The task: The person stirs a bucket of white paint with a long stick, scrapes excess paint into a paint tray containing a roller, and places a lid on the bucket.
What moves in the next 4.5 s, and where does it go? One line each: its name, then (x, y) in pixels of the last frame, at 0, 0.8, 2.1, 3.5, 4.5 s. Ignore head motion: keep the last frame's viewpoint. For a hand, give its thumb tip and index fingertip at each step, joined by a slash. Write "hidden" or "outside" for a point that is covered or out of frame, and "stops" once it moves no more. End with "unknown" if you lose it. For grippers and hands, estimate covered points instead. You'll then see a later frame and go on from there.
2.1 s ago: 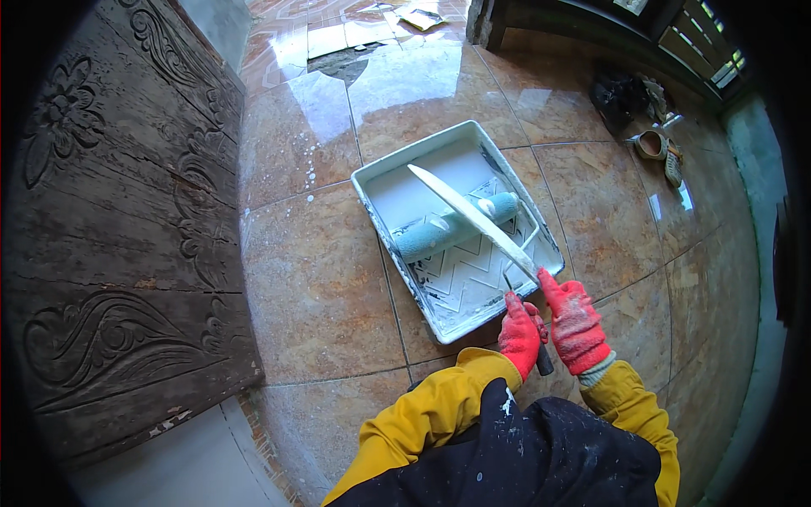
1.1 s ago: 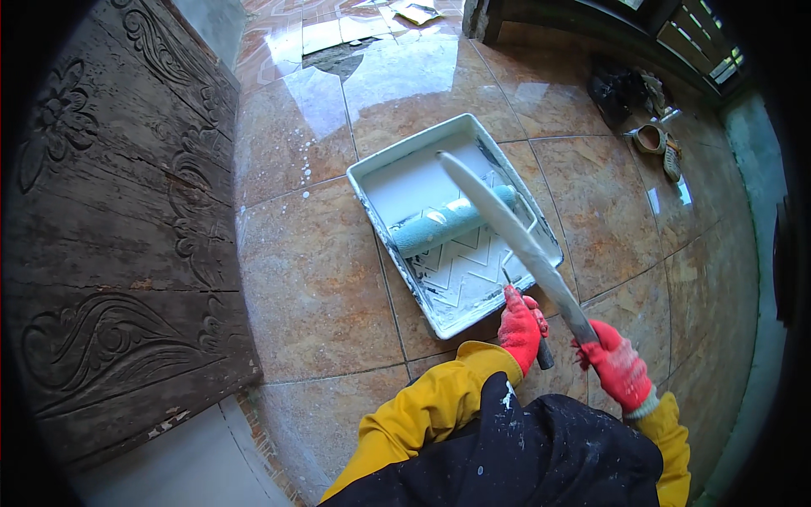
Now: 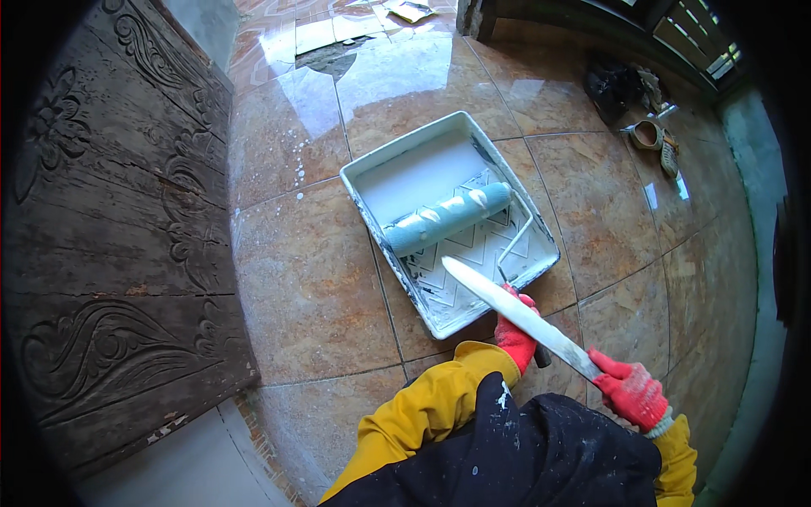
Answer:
long paint-covered stirring stick: (530, 322) (556, 268) (538, 229) (515, 253) (521, 243)
blue paint roller: (447, 218) (446, 221) (434, 186) (451, 208) (450, 205)
left hand: (506, 296)/(520, 301) (503, 290)/(530, 306) (511, 248)/(527, 264) (526, 271)/(535, 288) (536, 267)/(534, 278)
right hand: (598, 376)/(592, 351) (599, 348)/(603, 315) (583, 311)/(585, 274) (569, 336)/(573, 293) (567, 324)/(572, 282)

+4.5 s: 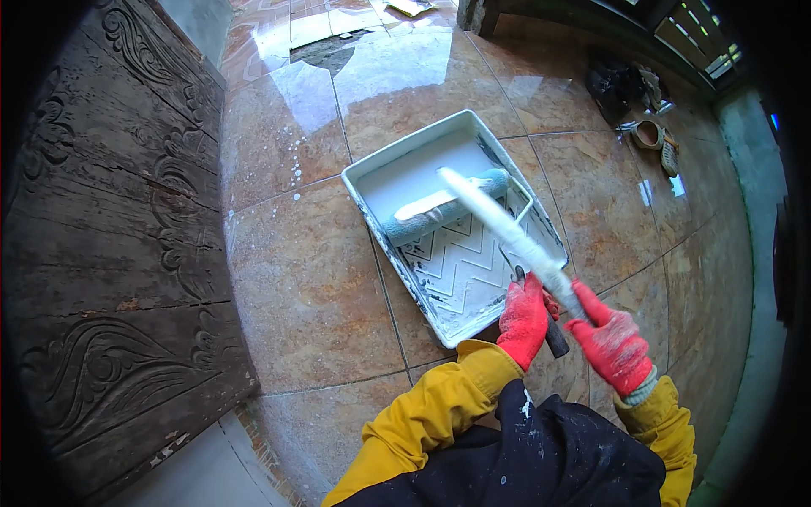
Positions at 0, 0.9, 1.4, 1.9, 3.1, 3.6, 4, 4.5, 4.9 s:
long paint-covered stirring stick: (523, 247) (516, 248) (512, 265) (533, 276) (532, 240) (522, 218) (511, 194) (509, 188) (521, 184)
blue paint roller: (446, 207) (440, 205) (450, 221) (457, 233) (439, 198) (416, 176) (417, 169) (423, 181) (434, 193)
left hand: (537, 269)/(534, 279) (537, 275)/(529, 281) (537, 298)/(537, 310) (537, 312)/(538, 327) (519, 261)/(528, 272) (500, 211)/(507, 227) (495, 215)/(506, 224) (505, 236)/(515, 247) (518, 254)/(526, 265)
right hand: (572, 329)/(577, 286) (571, 336)/(574, 289) (569, 348)/(574, 303) (578, 359)/(585, 318) (579, 328)/(586, 284) (572, 312)/(576, 272) (571, 261)/(569, 232) (580, 229)/(577, 203) (591, 221)/(586, 191)

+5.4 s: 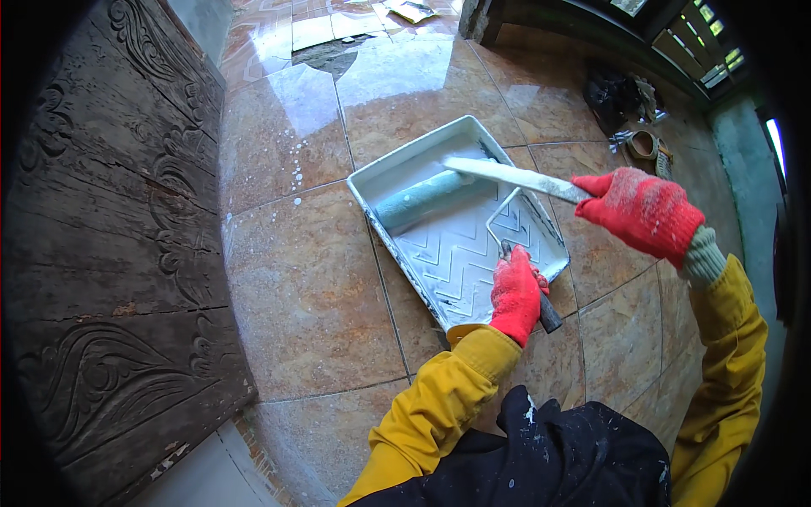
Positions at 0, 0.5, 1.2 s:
long paint-covered stirring stick: (526, 180) (486, 190) (495, 180)
right hand: (584, 209)/(581, 181) (554, 212)/(550, 191) (568, 204)/(558, 181)

